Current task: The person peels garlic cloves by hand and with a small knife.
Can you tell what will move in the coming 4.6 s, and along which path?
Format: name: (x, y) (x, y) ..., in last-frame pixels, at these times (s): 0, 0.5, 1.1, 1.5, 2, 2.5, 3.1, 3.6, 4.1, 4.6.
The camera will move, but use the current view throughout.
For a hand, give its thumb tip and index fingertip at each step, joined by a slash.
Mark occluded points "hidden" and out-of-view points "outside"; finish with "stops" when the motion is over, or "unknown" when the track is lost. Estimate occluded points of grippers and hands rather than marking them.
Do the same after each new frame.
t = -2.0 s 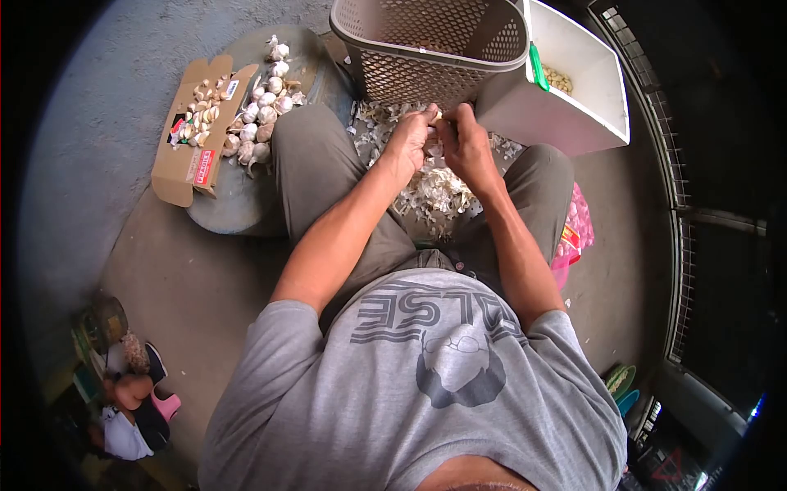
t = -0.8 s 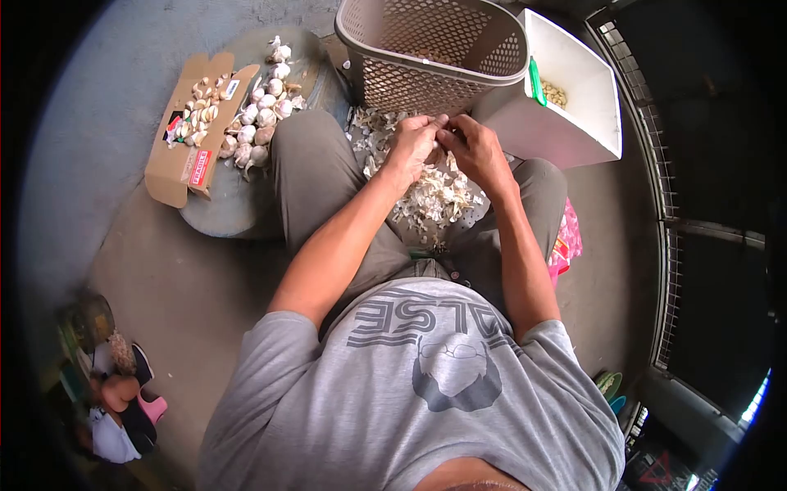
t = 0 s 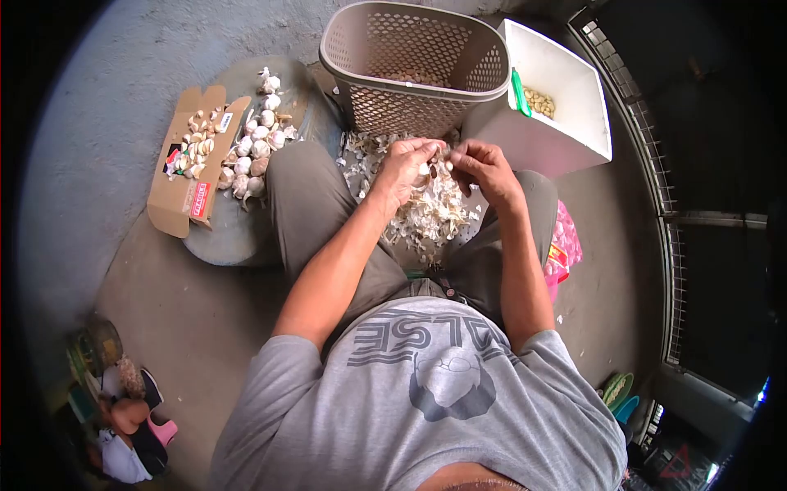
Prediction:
garlic clove: (448, 163) (476, 60) hidden hidden hidden hidden hidden hidden hidden hidden
left hand: (434, 141)/(446, 146) (435, 146)/(437, 152) (434, 142)/(435, 152) (435, 139)/(438, 149) (432, 145)/(431, 153) (431, 148)/(428, 153) (435, 150)/(432, 153) stops
right hand: (457, 153)/(453, 159) (482, 84)/(474, 82) (440, 152)/(439, 150) (444, 149)/(444, 145) (448, 151)/(446, 148) (441, 151)/(440, 150) (441, 154)/(439, 149) (454, 148)/(451, 142) (445, 152)/(441, 147) (440, 160)/(436, 156)

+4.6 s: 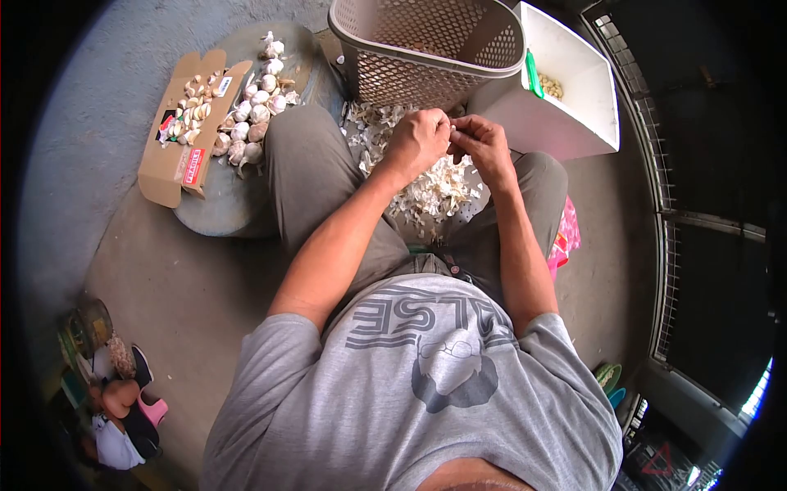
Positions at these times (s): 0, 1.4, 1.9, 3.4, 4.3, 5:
garlic clove: hidden hidden hidden hidden (462, 118) (480, 70)
left hand: (448, 124)/(443, 129) (447, 122)/(442, 124) (432, 101)/(437, 106) (429, 101)/(433, 113) (421, 91)/(428, 110) (419, 91)/(431, 110)
right hand: (452, 132)/(447, 127) (475, 123)/(472, 120) (431, 128)/(434, 118) (435, 120)/(440, 122) (470, 112)/(459, 110) (501, 83)/(492, 75)

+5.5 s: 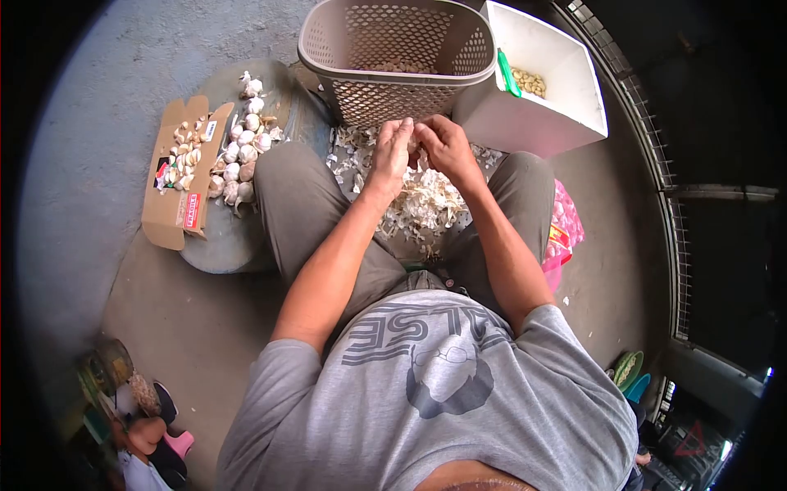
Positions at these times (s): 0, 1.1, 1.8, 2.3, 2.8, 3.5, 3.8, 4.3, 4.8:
partial garlic bulb: (412, 142) hidden (408, 141) (399, 139) (399, 129) (405, 135) (403, 132) (400, 128) (417, 143)
garlic clove: hidden hidden hidden (412, 147) (446, 84) hidden hidden hidden hidden
left hand: (404, 117)/(411, 133) (395, 129)/(409, 137) (396, 111)/(406, 127) (381, 108)/(395, 124) (388, 111)/(405, 119) (399, 114)/(407, 126) (390, 114)/(398, 132) (385, 109)/(396, 124) (400, 115)/(414, 135)
right hand: (417, 126)/(418, 134) (396, 147)/(409, 145) (421, 135)/(416, 130) (418, 146)/(410, 138) (446, 101)/(436, 91) (402, 140)/(416, 133) (397, 135)/(410, 138) (395, 138)/(410, 131) (419, 125)/(423, 134)

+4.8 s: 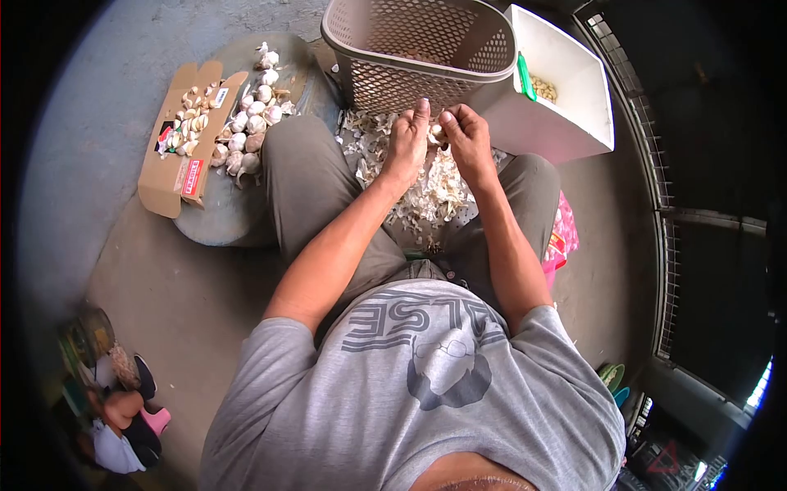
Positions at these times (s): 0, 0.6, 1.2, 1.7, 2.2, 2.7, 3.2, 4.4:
partial garlic bulb: (434, 131) (433, 121) (435, 128) (432, 125) (424, 125) (415, 126) (416, 123) (435, 135)
left hand: (422, 102)/(431, 123) (427, 99)/(425, 122) (426, 100)/(429, 127) (423, 97)/(427, 121) (402, 98)/(430, 112) (398, 96)/(412, 117) (402, 92)/(414, 114) (439, 113)/(439, 124)
right hand: (439, 114)/(441, 124) (453, 108)/(453, 111) (462, 107)/(459, 118) (452, 111)/(456, 110) (416, 119)/(425, 120) (431, 120)/(424, 114) (425, 121)/(432, 116) (445, 114)/(437, 111)

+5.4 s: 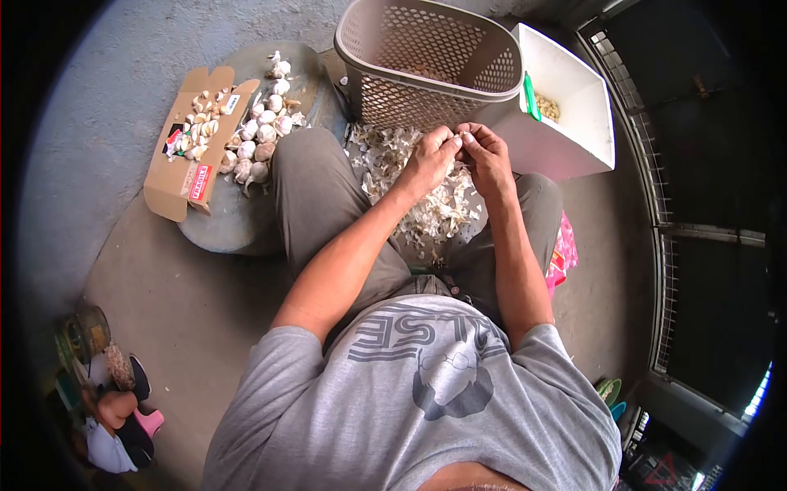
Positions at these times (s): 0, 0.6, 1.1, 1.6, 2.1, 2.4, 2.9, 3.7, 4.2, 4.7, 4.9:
partial garlic bulb: hidden hidden hidden hidden (451, 131) (448, 133) (442, 137) (442, 136) (433, 141) (427, 147) (425, 149)
left hand: (459, 139)/(455, 150) (460, 148)/(449, 152) (451, 135)/(443, 145) (425, 108)/(440, 129) (446, 126)/(445, 128) (450, 131)/(449, 132) (436, 118)/(440, 131) (428, 120)/(432, 129) (421, 115)/(437, 137) (417, 121)/(437, 134) (421, 138)/(428, 142)
right hand: (467, 132)/(462, 128) (467, 139)/(468, 125) (461, 155)/(459, 140) (444, 129)/(450, 126) (462, 130)/(446, 138) (462, 122)/(449, 139) (460, 125)/(443, 132) (462, 129)/(455, 130) (440, 133)/(435, 140) (427, 136)/(432, 142) (422, 142)/(430, 146)

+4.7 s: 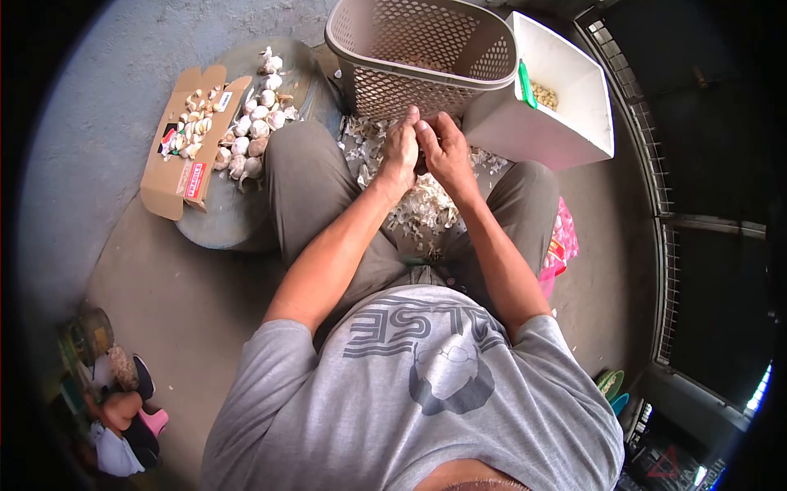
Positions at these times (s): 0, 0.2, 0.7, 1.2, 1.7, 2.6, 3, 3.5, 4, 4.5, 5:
garlic clove: hidden hidden hidden (435, 132) (446, 129) (453, 131) (466, 129) (476, 55) hidden hidden hidden
left hand: (409, 110)/(430, 123) (413, 128)/(420, 131) (411, 123)/(420, 132) (406, 103)/(415, 123) (440, 127)/(439, 135) (444, 126)/(437, 125) (445, 128)/(440, 127) (441, 122)/(445, 137) (406, 99)/(431, 119) (401, 108)/(421, 122) (402, 111)/(418, 135)
right hand: (418, 125)/(424, 131) (413, 131)/(422, 135) (422, 137)/(416, 137) (438, 132)/(430, 127) (446, 132)/(445, 122) (453, 132)/(452, 126) (462, 128)/(466, 121) (482, 81)/(478, 66) (415, 123)/(417, 122) (412, 127)/(419, 135) (420, 127)/(422, 139)

